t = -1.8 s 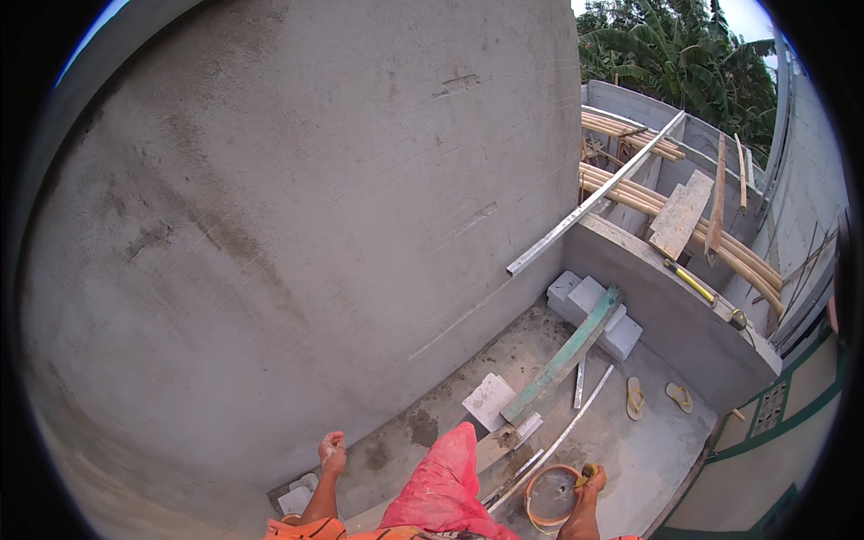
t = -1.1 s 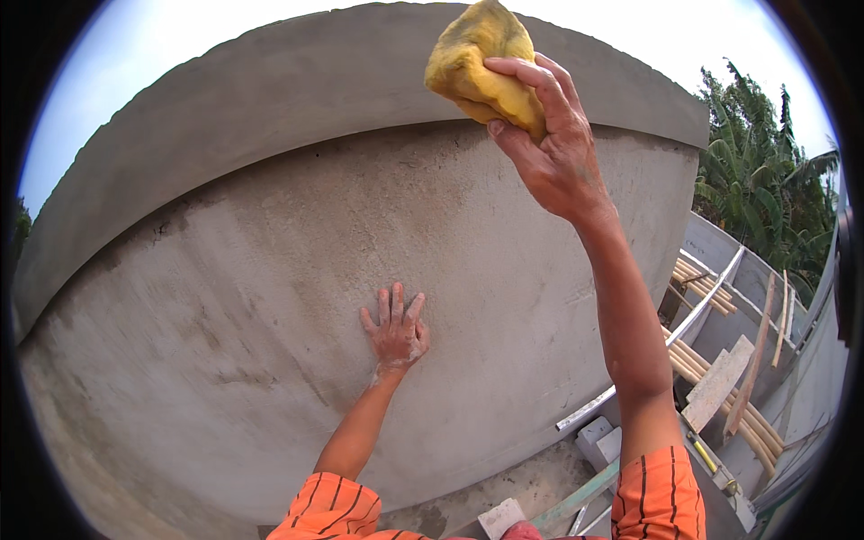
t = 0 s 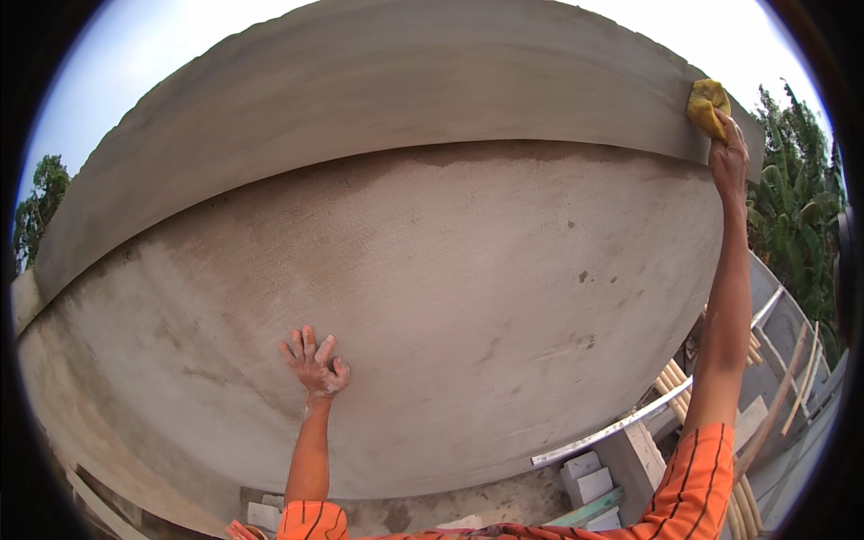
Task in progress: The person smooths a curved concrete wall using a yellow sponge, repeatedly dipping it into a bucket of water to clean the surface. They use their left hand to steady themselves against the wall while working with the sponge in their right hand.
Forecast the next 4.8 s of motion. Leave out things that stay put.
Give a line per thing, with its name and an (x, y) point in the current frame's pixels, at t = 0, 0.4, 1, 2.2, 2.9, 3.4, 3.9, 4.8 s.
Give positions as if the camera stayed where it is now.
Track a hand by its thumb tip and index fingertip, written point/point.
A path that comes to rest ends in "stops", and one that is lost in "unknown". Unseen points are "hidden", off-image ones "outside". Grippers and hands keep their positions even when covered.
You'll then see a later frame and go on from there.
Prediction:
yellow sponge: (707, 107) (288, 35) (306, 32) (564, 42) (738, 115) (718, 99) (747, 123) (739, 119)
left hand: (331, 356)/(334, 335) (343, 354)/(345, 333) (329, 356)/(327, 335) (455, 323)/(441, 302) (521, 288)/(511, 257) (520, 288)/(510, 259) (518, 284)/(502, 257) (515, 286)/(494, 260)
right hand: (716, 129)/(707, 99) (306, 19)/(282, 17) (370, 18)/(334, 16) (610, 55)/(583, 7) (754, 140)/(745, 115) (729, 111)/(726, 92) (755, 141)/(756, 125) (751, 138)/(747, 119)

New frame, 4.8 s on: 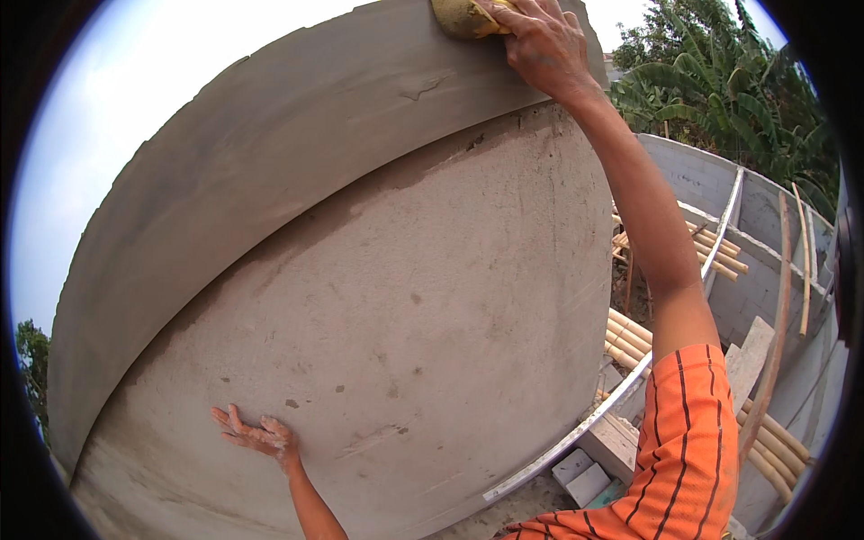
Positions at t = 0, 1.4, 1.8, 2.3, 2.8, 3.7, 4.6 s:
yellow sponge: (468, 15) (657, 150) (333, 302) (191, 382) (206, 368) (216, 412) (202, 405)
left hand: (261, 415)/(230, 403) (277, 408)/(244, 395) (351, 476)/(325, 460) outside outside outside outside
right hand: (517, 25)/(486, 1) (668, 127)/(657, 114) (362, 339)/(351, 317) (195, 394)/(188, 371) (196, 368)/(191, 342) (217, 426)/(219, 404) (196, 421)/(209, 400)

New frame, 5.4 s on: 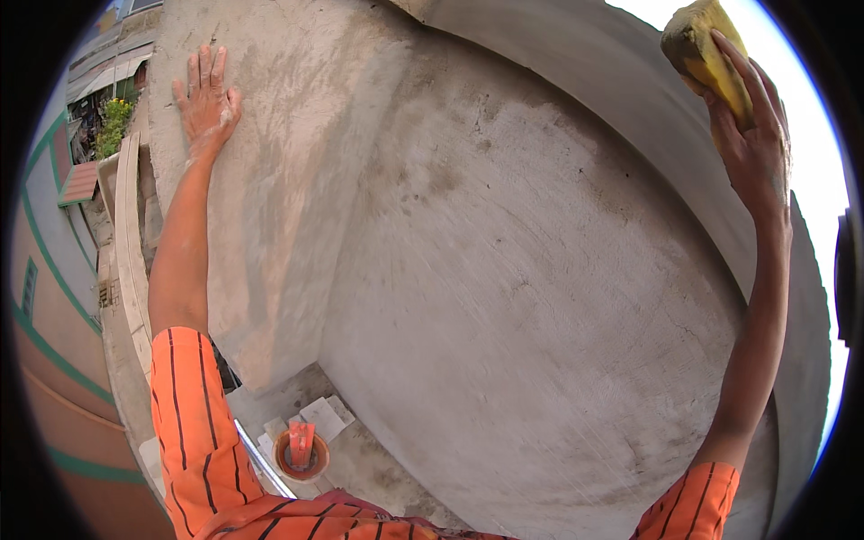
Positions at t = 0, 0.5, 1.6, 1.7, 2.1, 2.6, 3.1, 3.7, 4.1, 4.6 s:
yellow sponge: (706, 54) outside (828, 194) (765, 119) outside (786, 188) (451, 8) (761, 167) (454, 5) (549, 32)
left hand: (233, 85)/(227, 46) (243, 92)/(239, 51) (235, 83)/(228, 50) (230, 96)/(233, 53) (239, 90)/(237, 49) (238, 93)/(235, 52) (244, 91)/(245, 53) (241, 90)/(239, 53) (244, 87)/(236, 60) (234, 92)/(225, 65)
right hand: (721, 93)/(721, 45) outside (822, 207)/(826, 172) (771, 128)/(762, 85) (535, 3)/outside (796, 216)/(787, 168) (474, 12)/outside (773, 190)/(759, 146) outside (551, 27)/(541, 16)

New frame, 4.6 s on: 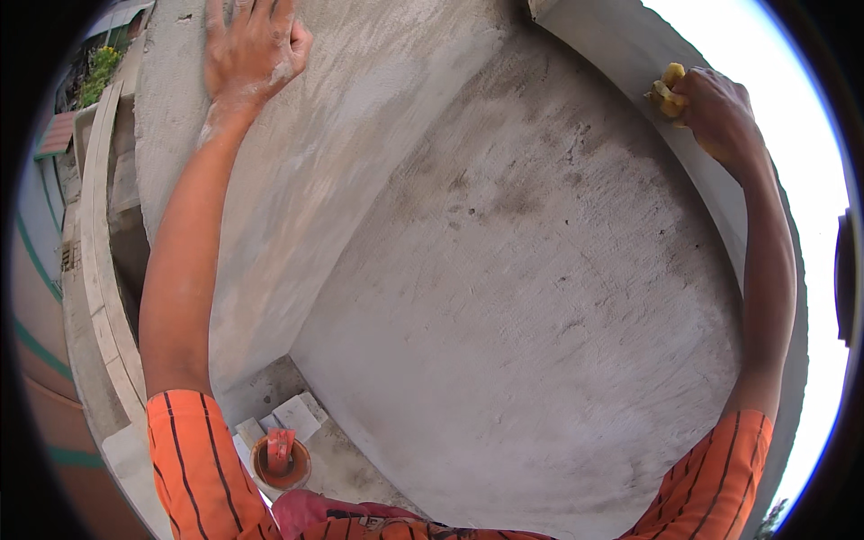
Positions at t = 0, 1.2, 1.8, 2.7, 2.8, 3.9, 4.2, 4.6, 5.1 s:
yellow sponge: (670, 93) (728, 194) (776, 282) (769, 486) (785, 479) (780, 445) (803, 294) (799, 311) (740, 528)
left hand: (284, 27)/outside (264, 24)/outside (550, 251)/(590, 220) (655, 382)/(682, 364) (655, 382)/(682, 365) (658, 383)/(683, 368) (660, 387)/(684, 371) (659, 383)/(681, 365) (662, 377)/(680, 358)
right hand: (676, 92)/(665, 73) (747, 234)/(740, 206) (772, 309)/(781, 289) (764, 496)/(774, 490) (774, 488)/(785, 482) (780, 445)/(789, 441) (799, 315)/(796, 307) (788, 332)/(791, 318) (750, 526)/(752, 525)

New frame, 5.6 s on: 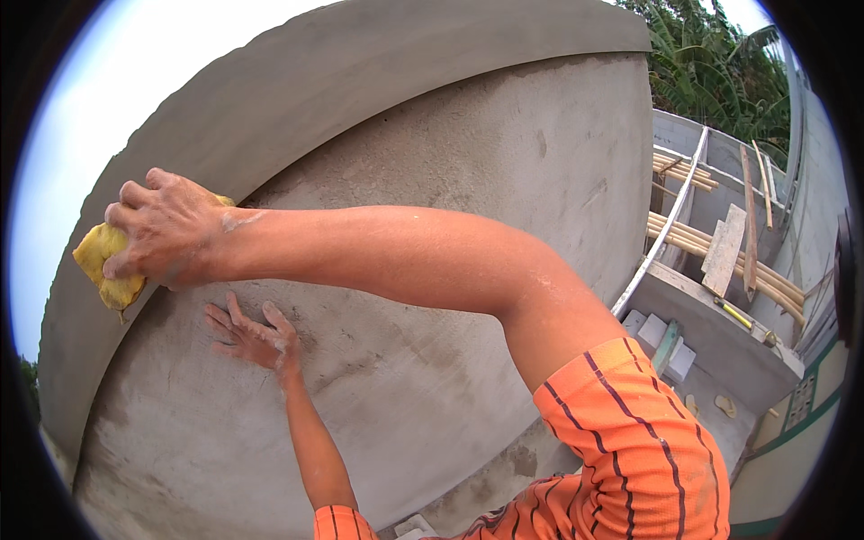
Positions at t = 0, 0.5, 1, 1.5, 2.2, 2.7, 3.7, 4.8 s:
yellow sponge: (113, 262) (159, 172) outside (592, 19) (599, 117) (674, 323) (633, 277) (640, 282)
left hand: (265, 302)/(228, 292) (266, 302)/(230, 293) (256, 309)/(220, 314) (256, 310)/(220, 317) (258, 300)/(221, 306) (263, 289)/(227, 298) (277, 292)/(234, 299) (359, 218)/(312, 215)
right hand: (147, 265)/(116, 275) (194, 174)/(161, 185) (486, 9)/outside (588, 12)/(594, 2) (602, 107)/(588, 77) (688, 308)/(669, 303) (646, 254)/(629, 264) (647, 270)/(639, 268)

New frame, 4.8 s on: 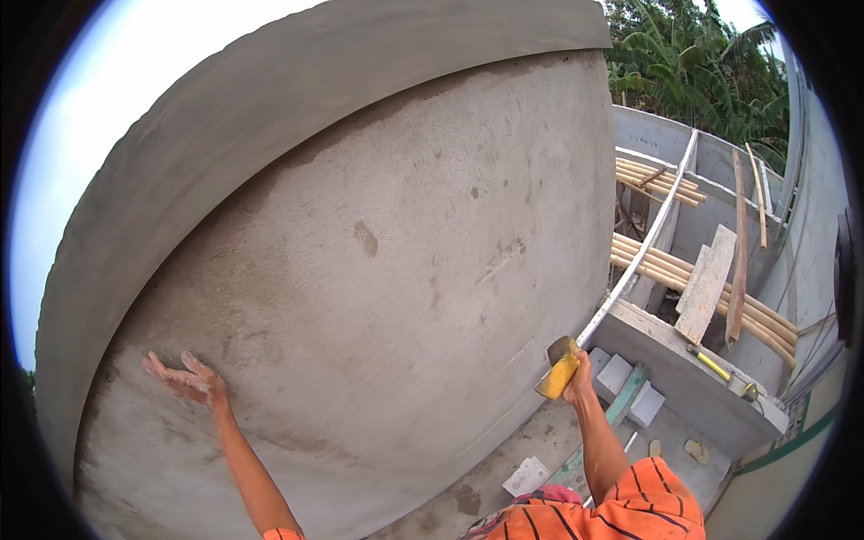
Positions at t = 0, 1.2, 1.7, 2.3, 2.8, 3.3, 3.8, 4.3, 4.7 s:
yellow sponge: (559, 367) (516, 380) (516, 386) (522, 379) (526, 377) (523, 377) (478, 160) (491, 13) (546, 254)
left hand: (179, 354)/(148, 355) (195, 344)/(164, 340) (197, 344)/(166, 339) (197, 345)/(165, 339) (196, 344)/(164, 341) (195, 349)/(164, 345) stops
right hand: (570, 353)/(561, 348) (526, 369)/(517, 375) (512, 364)/(505, 376) (517, 365)/(518, 378) (523, 358)/(522, 373) (518, 356)/(520, 364) (473, 158)/(482, 121) outside (543, 246)/(539, 235)

